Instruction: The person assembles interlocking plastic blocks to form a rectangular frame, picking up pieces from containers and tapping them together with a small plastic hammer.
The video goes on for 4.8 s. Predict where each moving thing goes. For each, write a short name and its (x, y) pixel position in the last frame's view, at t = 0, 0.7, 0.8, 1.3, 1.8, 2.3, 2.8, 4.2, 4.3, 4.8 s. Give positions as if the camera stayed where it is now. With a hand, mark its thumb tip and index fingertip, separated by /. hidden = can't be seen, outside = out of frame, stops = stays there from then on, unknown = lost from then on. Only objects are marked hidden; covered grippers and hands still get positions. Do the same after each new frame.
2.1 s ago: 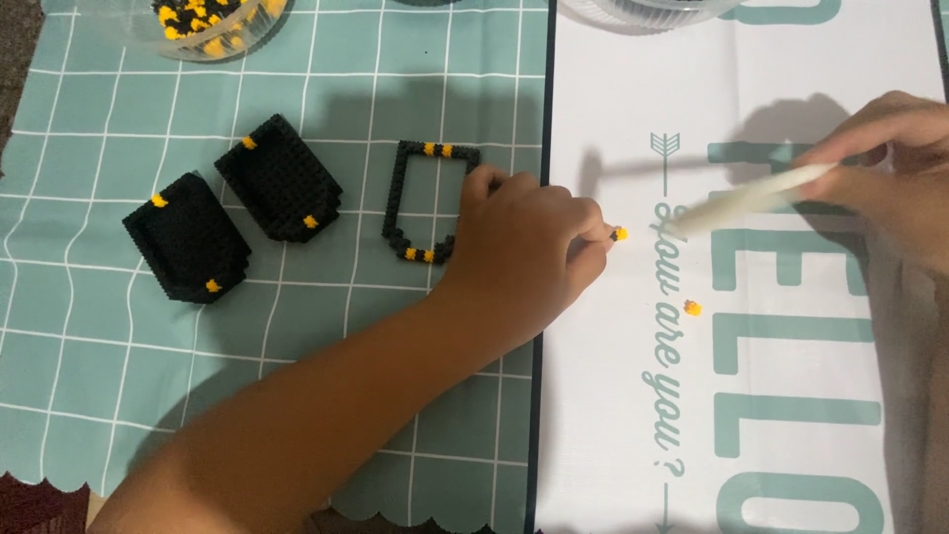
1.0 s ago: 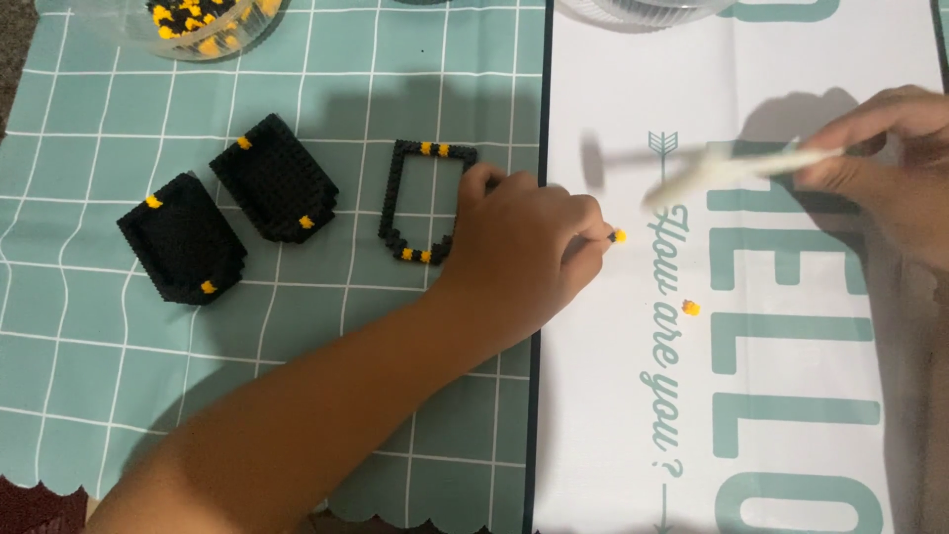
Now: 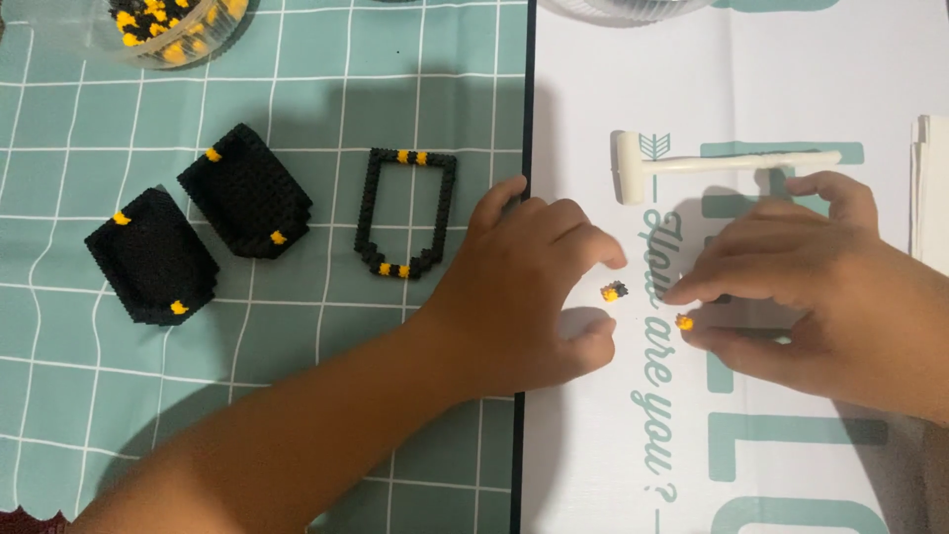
small white plastic hammer: (719, 163) (719, 163) (719, 163) (719, 163) (719, 163) (719, 163) (719, 163) (721, 233) (717, 234) (709, 239)
yellow and black block strip: (614, 292) (625, 308) (627, 309) (627, 303) (626, 306) (627, 305) (627, 307) (601, 279) stops
tiny yellow block: (684, 322) (672, 317) (663, 322) (646, 323) (644, 320) (643, 319) (644, 321) (620, 279) stops
left hand: (599, 323)/(610, 268) (611, 319)/(609, 312) (612, 324)/(608, 318) (611, 326)/(598, 332) (613, 327)/(599, 331) (612, 327)/(596, 333) (612, 328)/(598, 334) (586, 289)/(569, 303) stops
right hand: (697, 342)/(675, 310) (683, 329)/(680, 322) (671, 333)/(670, 325) (663, 336)/(658, 323) (660, 332)/(657, 323) (662, 332)/(654, 322) (665, 333)/(654, 328) (786, 195)/(783, 190) (774, 214)/(764, 203) (756, 207)/(762, 204)

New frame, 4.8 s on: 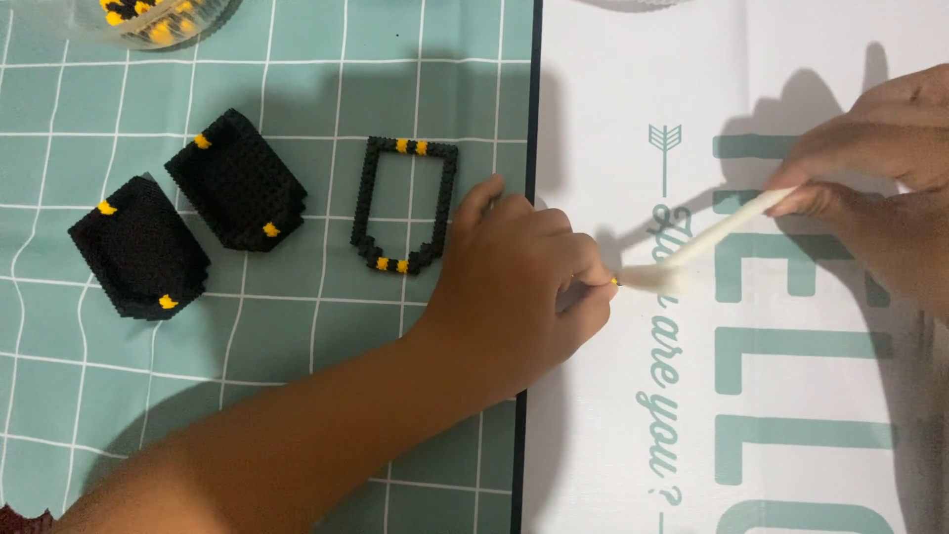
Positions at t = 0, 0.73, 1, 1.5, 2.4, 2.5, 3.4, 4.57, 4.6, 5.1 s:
small white plastic hammer: (722, 233) (815, 189) (886, 109) (719, 167) (706, 155) stops
yellow and black block strip: (614, 280) (620, 286) (621, 287) (636, 302) (654, 311) (656, 311) (667, 325) (666, 321) (660, 318) (638, 297)
tiny yellow block: (632, 280) (635, 289) (635, 289) (652, 300) (674, 310) (674, 311) (687, 327) (685, 323) (678, 319) hidden
left hand: (601, 288)/(583, 299) (597, 299)/(598, 292) (597, 301)/(596, 293) (611, 299)/(607, 302) (645, 310)/(630, 300) (639, 299)/(628, 304) (646, 299)/(631, 321) (649, 309)/(636, 321) (644, 308)/(632, 315) (619, 310)/(615, 293)
right hand: (772, 200)/(778, 197) (855, 193)/(840, 151) (860, 130)/(872, 112) (764, 189)/(782, 163) (672, 321)/(670, 315) (669, 325)/(673, 319) (677, 333)/(694, 337) (673, 330)/(702, 336) (667, 332)/(697, 336) (659, 310)/(680, 311)

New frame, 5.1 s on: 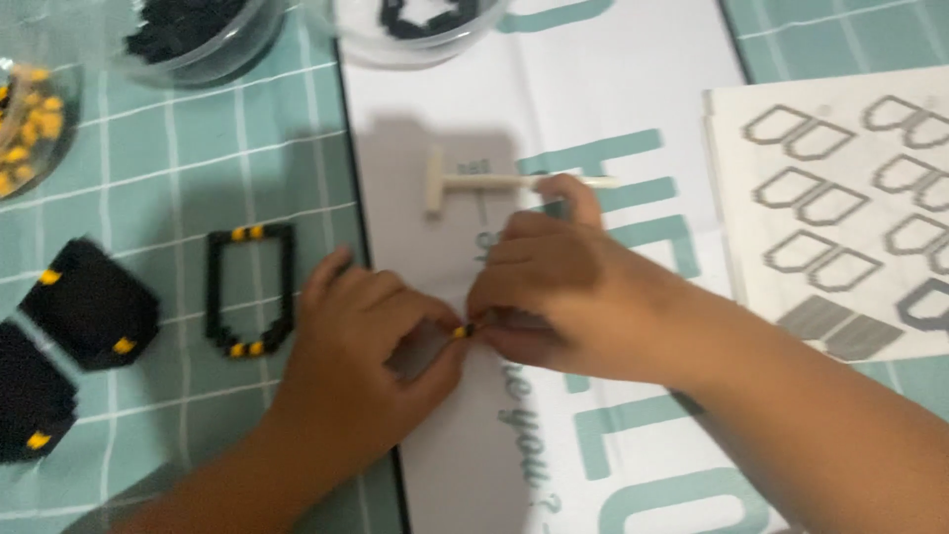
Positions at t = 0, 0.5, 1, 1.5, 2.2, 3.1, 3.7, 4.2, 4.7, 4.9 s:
yellow and black block strip: (464, 331) (461, 336) stops
small black stepped block: hidden hidden hidden hidden hidden hidden hidden (450, 303) (458, 318) (448, 325)
left hand: (458, 344)/(448, 330) (463, 343)/(449, 338) (465, 343)/(450, 337) (467, 347)/(450, 337) (362, 349)/(328, 319) (237, 52)/(224, 22) outside (441, 320)/(445, 263) (406, 320)/(428, 261) (414, 331)/(433, 295)
right hand: (480, 339)/(495, 336) (482, 326)/(499, 340) (489, 323)/(508, 338) (491, 321)/(508, 340) (479, 342)/(495, 349) (482, 348)/(470, 331) (486, 357)/(468, 344) (474, 334)/(436, 272) (471, 349)/(457, 318) (462, 351)/(446, 321)

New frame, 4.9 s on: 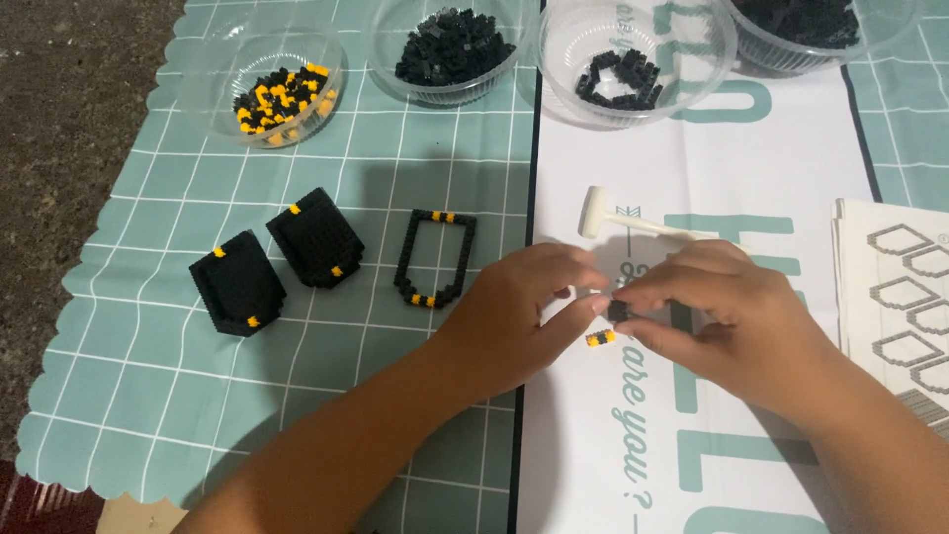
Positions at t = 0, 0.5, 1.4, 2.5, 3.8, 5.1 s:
small white plastic hammer: (647, 225) (647, 225) (647, 225) (647, 225) (676, 233) (686, 296)
small black stepped block: (617, 311) (651, 312) (640, 330) (626, 353) (614, 321) (602, 323)
left hand: (596, 306)/(603, 288) (583, 302)/(575, 324) (604, 360)/(600, 347) (594, 352)/(595, 352) (588, 343)/(608, 308) (576, 336)/(599, 325)
right hand: (621, 335)/(618, 307) (651, 336)/(658, 309) (650, 350)/(650, 328) (637, 364)/(632, 350) (743, 241)/(743, 235) (730, 261)/(738, 257)

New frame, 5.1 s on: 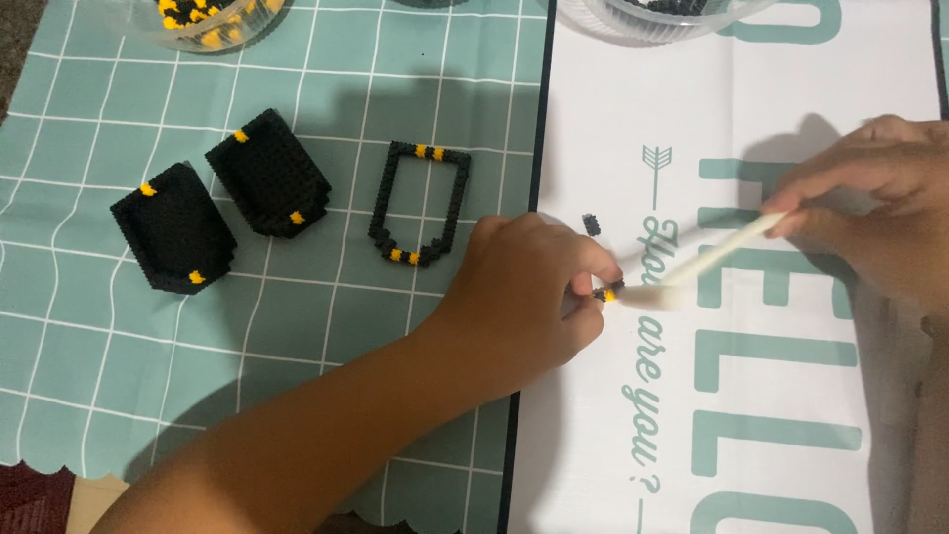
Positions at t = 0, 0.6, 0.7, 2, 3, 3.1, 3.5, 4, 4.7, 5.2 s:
small white plastic hammer: (718, 257) (716, 254) (768, 244) (720, 149) stops
small black stepped block: (618, 286) (622, 293) (623, 294) (632, 304) stops
left hand: (587, 301)/(614, 289) (581, 300)/(609, 298) (586, 300)/(613, 290) (598, 323)/(611, 294) (599, 322)/(613, 293) (599, 322)/(615, 293) (599, 323)/(615, 294) (599, 322)/(616, 293) (596, 320)/(617, 290) (604, 317)/(620, 290)
right hand: (774, 216)/(784, 212) (771, 210)/(787, 203) (800, 198)/(802, 196) (649, 328)/(641, 305) (647, 319)/(638, 305) (648, 320)/(636, 305) (647, 316)/(637, 297) (645, 314)/(634, 291) (650, 313)/(633, 286) (642, 304)/(631, 289)

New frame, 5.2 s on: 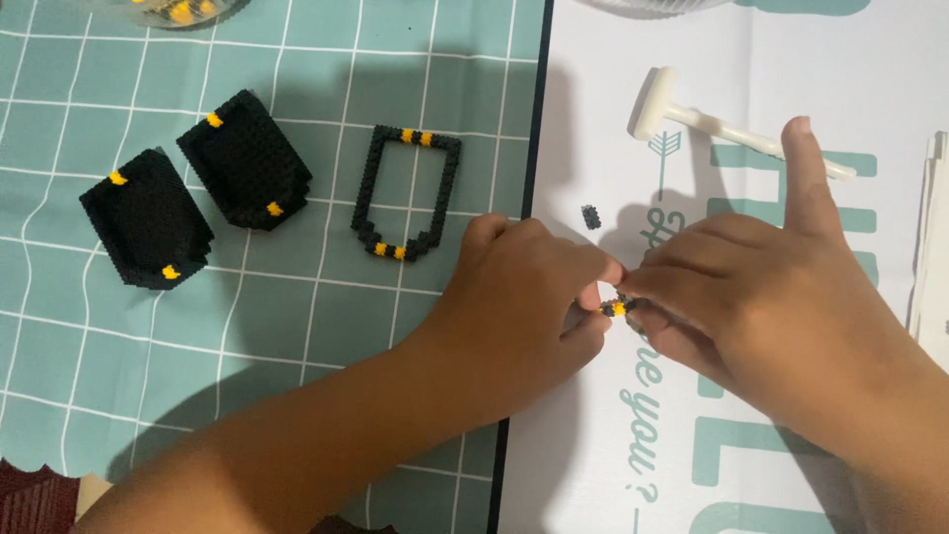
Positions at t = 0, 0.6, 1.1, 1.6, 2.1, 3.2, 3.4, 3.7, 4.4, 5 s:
yellow and black block strip: (608, 309) (607, 310) (609, 309) (609, 309) (588, 301) (615, 310) stops
tiny yellow block: (618, 309) (618, 308) (619, 308) (619, 308) (599, 299) (627, 309) stops
small black stepped block: (629, 303) (629, 302) (630, 301) (629, 302) hidden (659, 305) (656, 308) (661, 310) (659, 316) (644, 314)
left hand: (599, 318)/(618, 288) (598, 318)/(619, 288) (597, 320)/(612, 298) (599, 319)/(614, 299) (569, 310)/(598, 266) (600, 324)/(632, 292) (598, 320)/(635, 288) (595, 321)/(635, 291) (595, 318)/(637, 293) (596, 320)/(630, 299)
right hand: (641, 304)/(629, 288) (636, 311)/(635, 292) (636, 308)/(629, 293) (634, 306)/(633, 295) (761, 525)/(676, 471) (679, 350)/(668, 290) (666, 329)/(649, 295) (666, 339)/(662, 295) (668, 333)/(671, 321) (658, 334)/(645, 301)

